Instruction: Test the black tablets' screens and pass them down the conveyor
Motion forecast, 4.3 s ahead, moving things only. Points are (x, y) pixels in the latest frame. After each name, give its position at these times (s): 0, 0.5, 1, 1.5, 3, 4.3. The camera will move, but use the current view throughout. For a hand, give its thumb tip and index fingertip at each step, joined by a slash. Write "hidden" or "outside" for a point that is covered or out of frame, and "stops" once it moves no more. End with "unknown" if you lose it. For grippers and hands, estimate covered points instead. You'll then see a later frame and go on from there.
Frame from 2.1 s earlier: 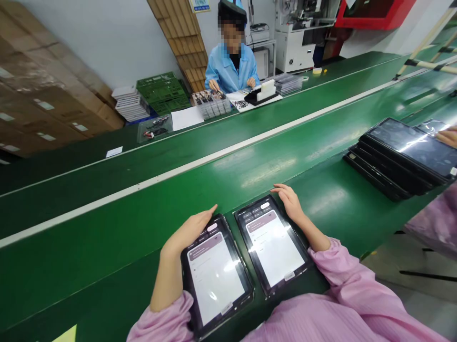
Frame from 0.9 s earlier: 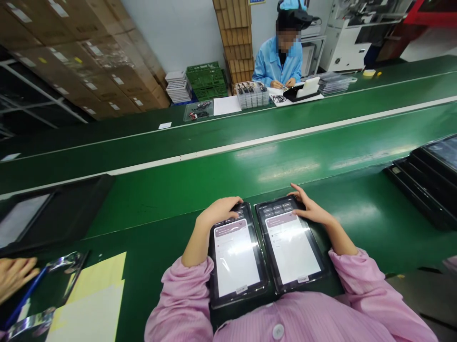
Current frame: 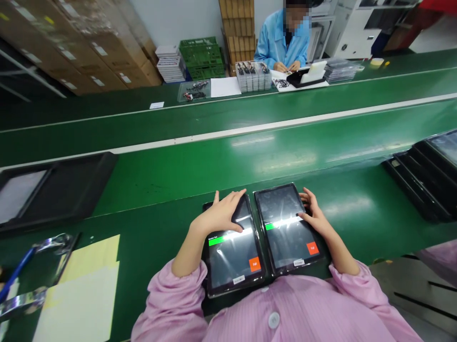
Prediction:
left hand: (243, 229)/(246, 190) (248, 223)/(252, 202) (250, 222)/(251, 213) (249, 211)/(251, 208) (207, 217)/(208, 206) (209, 229)/(209, 201)
right hand: (297, 212)/(302, 188) (298, 209)/(299, 194) stops

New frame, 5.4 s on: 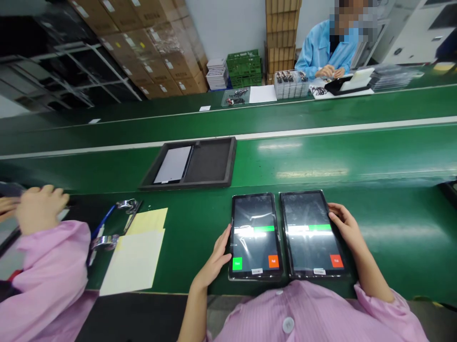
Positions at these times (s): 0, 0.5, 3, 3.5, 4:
black tablet: (255, 236) (255, 236) (255, 238) (252, 239) (294, 231)
black tablet: (312, 234) (312, 234) hidden (289, 236) (304, 227)
left hand: (230, 250)/(229, 227) (240, 248)/(225, 212) (215, 224)/(223, 213) (243, 224)/(240, 207) (264, 215)/(260, 197)
right hand: (328, 210)/(326, 205) (304, 276)/(297, 261) unknown

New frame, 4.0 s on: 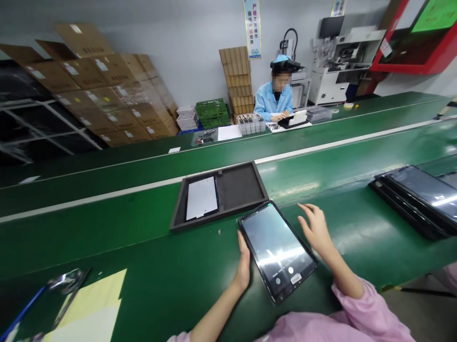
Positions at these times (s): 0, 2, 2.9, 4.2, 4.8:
black tablet: (276, 249) (431, 176) hidden hidden hidden
black foam tray with one tablet: (220, 194) (251, 188) (272, 255) (280, 260) (279, 261)
left hand: (241, 248)/(237, 229) (227, 211)/(227, 210) (219, 239)/(218, 227) (220, 285)/(217, 264) (224, 281)/(220, 263)
right hand: (301, 217)/(298, 211) (372, 213)/(389, 197) (301, 212)/(301, 205) (305, 217)/(306, 212) (305, 217)/(306, 212)

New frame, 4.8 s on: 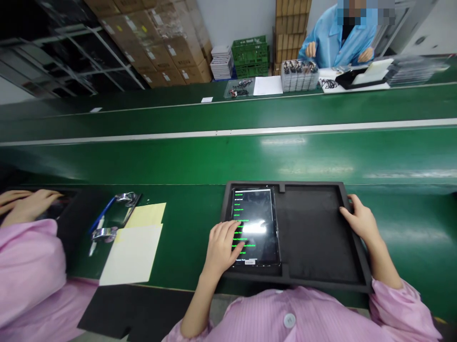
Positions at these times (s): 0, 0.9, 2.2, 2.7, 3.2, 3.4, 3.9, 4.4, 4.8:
left hand: (243, 240)/(240, 223) (259, 203)/(263, 193) (262, 188)/(264, 190) (267, 185)/(270, 188) (257, 188)/(270, 187) (262, 198)/(272, 187) (272, 198)/(273, 201) (266, 187)/(263, 190) (251, 178)/(254, 182)
right hand: (339, 206)/(341, 200) (335, 185)/(336, 185) stops

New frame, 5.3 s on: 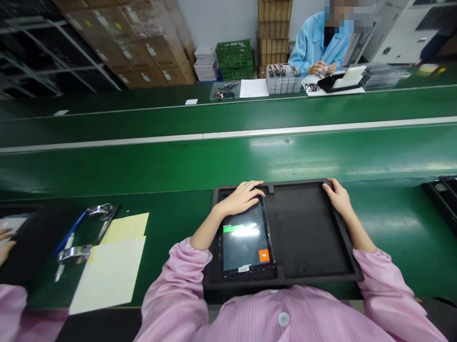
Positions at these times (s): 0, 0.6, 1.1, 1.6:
left hand: (258, 200)/(264, 199) (258, 229)/(267, 199) (262, 205)/(266, 209) (260, 202)/(264, 206)

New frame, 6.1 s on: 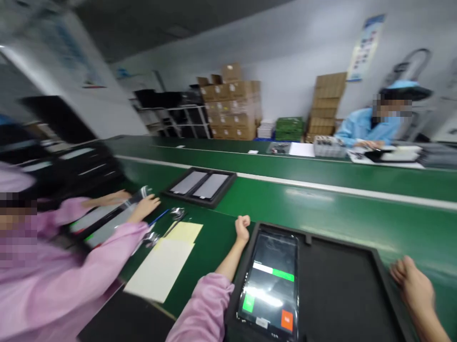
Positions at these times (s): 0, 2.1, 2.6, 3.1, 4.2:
black foam tray with one tablet: (314, 290) (388, 336) outside outside outside
black foam tray with two tablets: (201, 185) (233, 183) (234, 186) (234, 186) (285, 244)
left hand: (239, 215)/(244, 226) (242, 210)/(244, 210) (245, 213)/(247, 212) (248, 212)/(243, 210) (261, 260)/(263, 245)
right hand: (396, 249)/(393, 267) outside (396, 334)/(377, 299) outside/(423, 309) (331, 287)/(345, 266)

